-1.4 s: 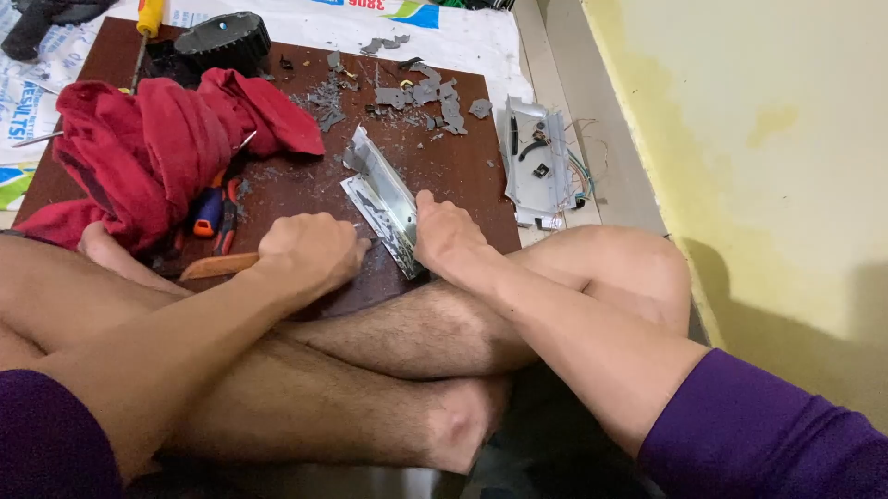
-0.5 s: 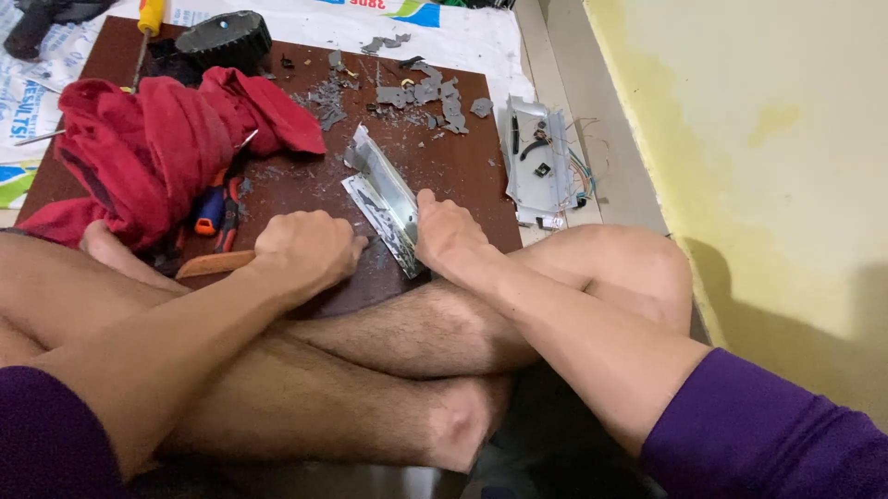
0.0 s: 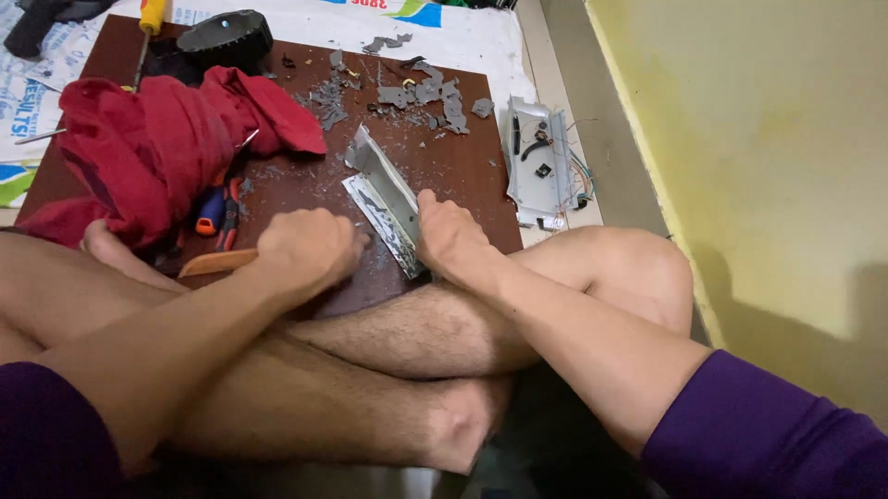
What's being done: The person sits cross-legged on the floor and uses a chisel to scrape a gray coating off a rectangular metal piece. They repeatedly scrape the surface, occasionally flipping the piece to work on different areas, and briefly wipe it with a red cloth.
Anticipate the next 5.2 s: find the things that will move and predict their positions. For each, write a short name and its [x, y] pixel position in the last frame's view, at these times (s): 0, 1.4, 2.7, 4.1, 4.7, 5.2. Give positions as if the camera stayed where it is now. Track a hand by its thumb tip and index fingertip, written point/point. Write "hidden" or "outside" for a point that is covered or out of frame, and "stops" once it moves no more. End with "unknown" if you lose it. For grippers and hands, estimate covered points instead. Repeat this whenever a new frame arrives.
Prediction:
left hand: [357, 242]/[326, 248] [349, 233]/[326, 248] [359, 245]/[330, 253] [358, 249]/[334, 259] [351, 244]/[327, 255] [363, 256]/[338, 263]

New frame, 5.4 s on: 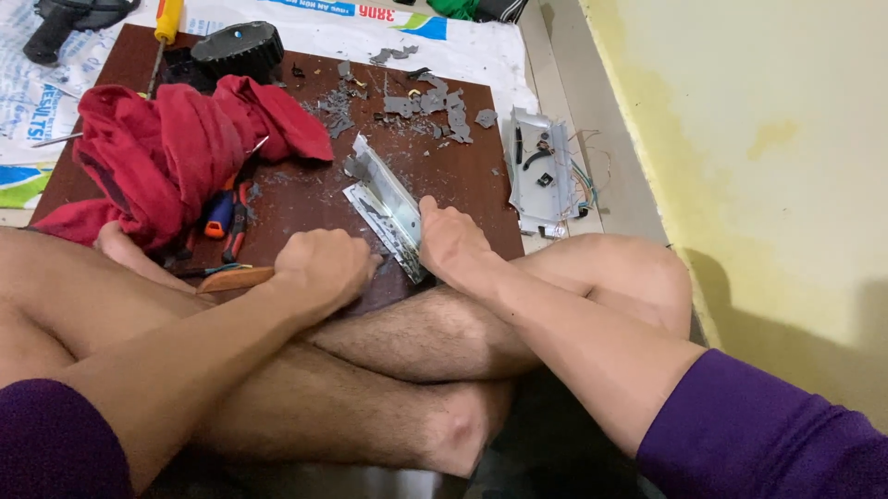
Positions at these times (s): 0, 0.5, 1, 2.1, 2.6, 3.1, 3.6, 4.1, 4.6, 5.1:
silver metal housing with gray coating: [387, 208] [387, 207] [388, 207] [384, 208] [384, 202] [378, 200] [377, 200] stops
wooden-handled scraping tool: [264, 276] [251, 266] [262, 260] [279, 270] [242, 234] [262, 259] [269, 258] [261, 254] [271, 266] [260, 233]
left hand: [366, 260]/[341, 271] [344, 235]/[325, 251] [366, 244]/[340, 251] [371, 258]/[356, 264] [339, 231]/[343, 236] [365, 259]/[346, 266] [364, 259]/[347, 265] [363, 257]/[349, 264] [354, 260]/[350, 271] [363, 241]/[351, 256]
right hand: [433, 236]/[431, 219] [434, 237]/[431, 223] [434, 236]/[432, 224] [434, 238]/[432, 221] [438, 244]/[437, 228] [424, 252]/[427, 225] [422, 251]/[426, 228] [428, 249]/[426, 229] [426, 252]/[426, 231] [422, 260]/[419, 231]

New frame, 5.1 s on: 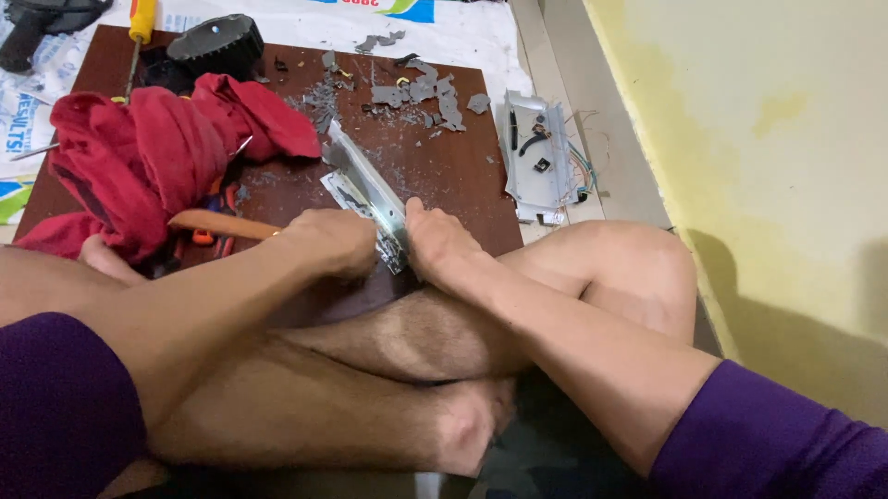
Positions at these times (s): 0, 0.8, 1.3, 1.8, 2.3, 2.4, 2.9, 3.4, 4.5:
wooden-handled scraping tool: [257, 230] [256, 253] [264, 252] [257, 272] [256, 265] [270, 262] [265, 259] [275, 267] [261, 262]
left hand: [361, 236]/[350, 252] [345, 252]/[341, 261] [347, 253]/[342, 262] [349, 259]/[344, 269] [356, 257]/[346, 266] [363, 266]/[355, 273] [356, 250]/[350, 256] [362, 264]/[362, 271] [352, 253]/[352, 261]
right hand: [421, 254]/[418, 224] [420, 251]/[424, 226] [421, 246]/[421, 225] [421, 237]/[424, 224] stops

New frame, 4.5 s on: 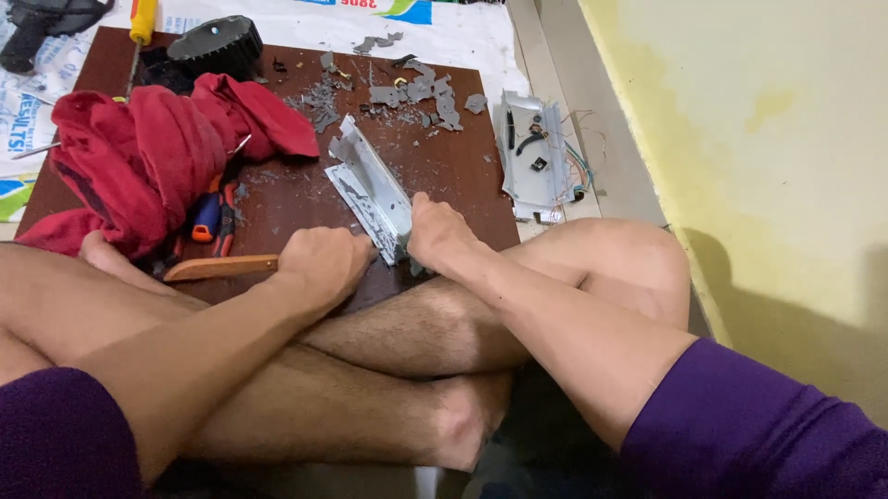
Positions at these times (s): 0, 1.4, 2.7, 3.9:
wooden-handled scraping tool: [257, 263] [240, 217] [244, 220] [257, 227]
left hand: [347, 253]/[348, 261] [335, 214]/[326, 217] [337, 224]/[329, 232] [343, 233]/[340, 236]

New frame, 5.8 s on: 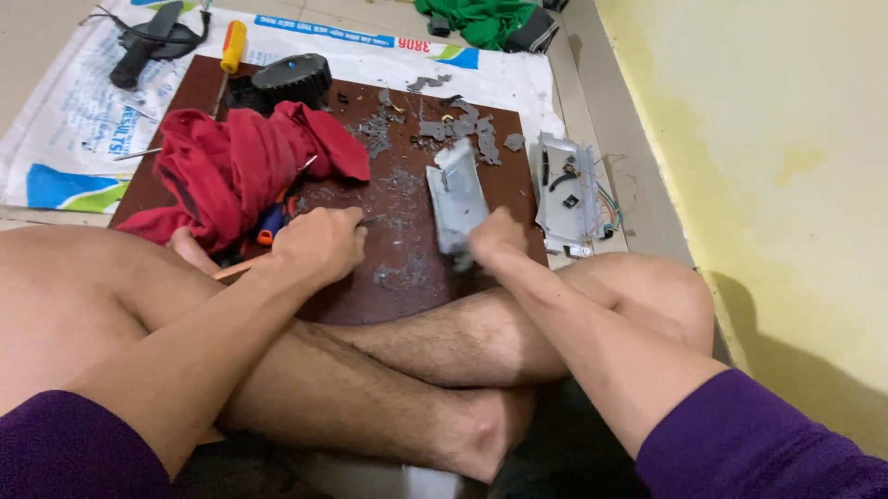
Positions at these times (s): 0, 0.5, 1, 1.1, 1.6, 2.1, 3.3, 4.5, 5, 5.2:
silver metal housing with gray coating: [457, 198] [450, 140] [419, 220] [403, 232] [403, 239] [401, 240] stops
wooden-handled scraping tool: [258, 262] [259, 262] [270, 256] [276, 254] [273, 188] [270, 186] [266, 208] [298, 192] [290, 178] [291, 177]
left hand: [357, 232]/[354, 234] [358, 234]/[355, 236] [364, 241]/[365, 238] [360, 242]/[374, 242] [346, 232]/[354, 236] [341, 232]/[351, 239] [353, 244]/[344, 252] [381, 250]/[376, 249] [356, 237]/[360, 245] [356, 238]/[364, 248]
right hand: [486, 231]/[495, 225] [501, 184]/[483, 139] [480, 234]/[441, 205] [469, 242]/[437, 228] [475, 247]/[445, 236] [470, 245]/[441, 234] stops

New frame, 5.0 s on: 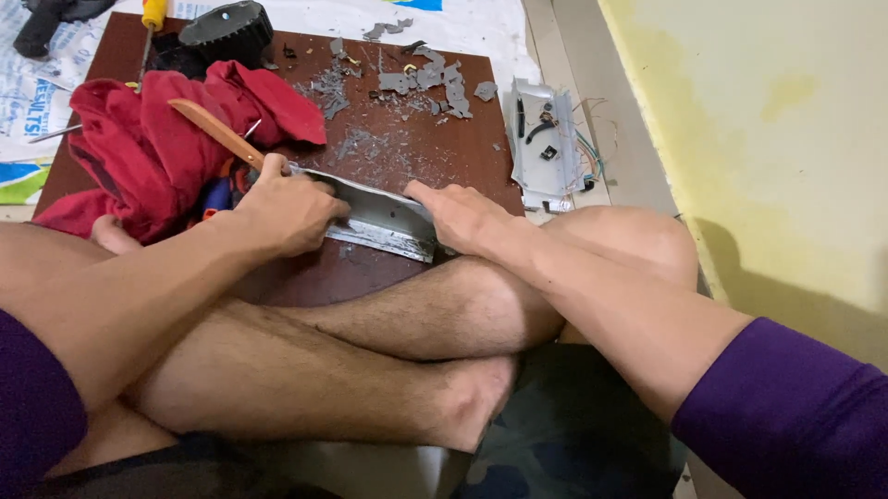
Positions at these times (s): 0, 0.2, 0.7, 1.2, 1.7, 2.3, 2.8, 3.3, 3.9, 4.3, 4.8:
silver metal housing with gray coating: [368, 215] [368, 216] [369, 218] [373, 222] [373, 220] [398, 181] [394, 184] [390, 186] [382, 183] stops
wooden-handled scraping tool: [243, 150] [244, 149] [241, 158] [259, 168] [251, 160] [215, 206] [303, 229] [298, 235] [292, 233] [290, 231] [302, 241]
left hand: [324, 212]/[331, 221] [324, 213]/[335, 223] [314, 216]/[328, 227] [342, 228]/[349, 233] [330, 222]/[339, 228] [315, 204]/[322, 207] [380, 230]/[383, 235] [371, 225]/[371, 232] [368, 223]/[365, 234] [365, 220]/[364, 230] [377, 235]/[376, 245]
right hand: [447, 213]/[410, 204] [445, 210]/[410, 203] [447, 215]/[413, 203] [448, 214]/[409, 199] [448, 213]/[410, 198] [457, 209]/[446, 192] [451, 225]/[447, 205] [439, 234]/[442, 208] [435, 232]/[435, 204] stops

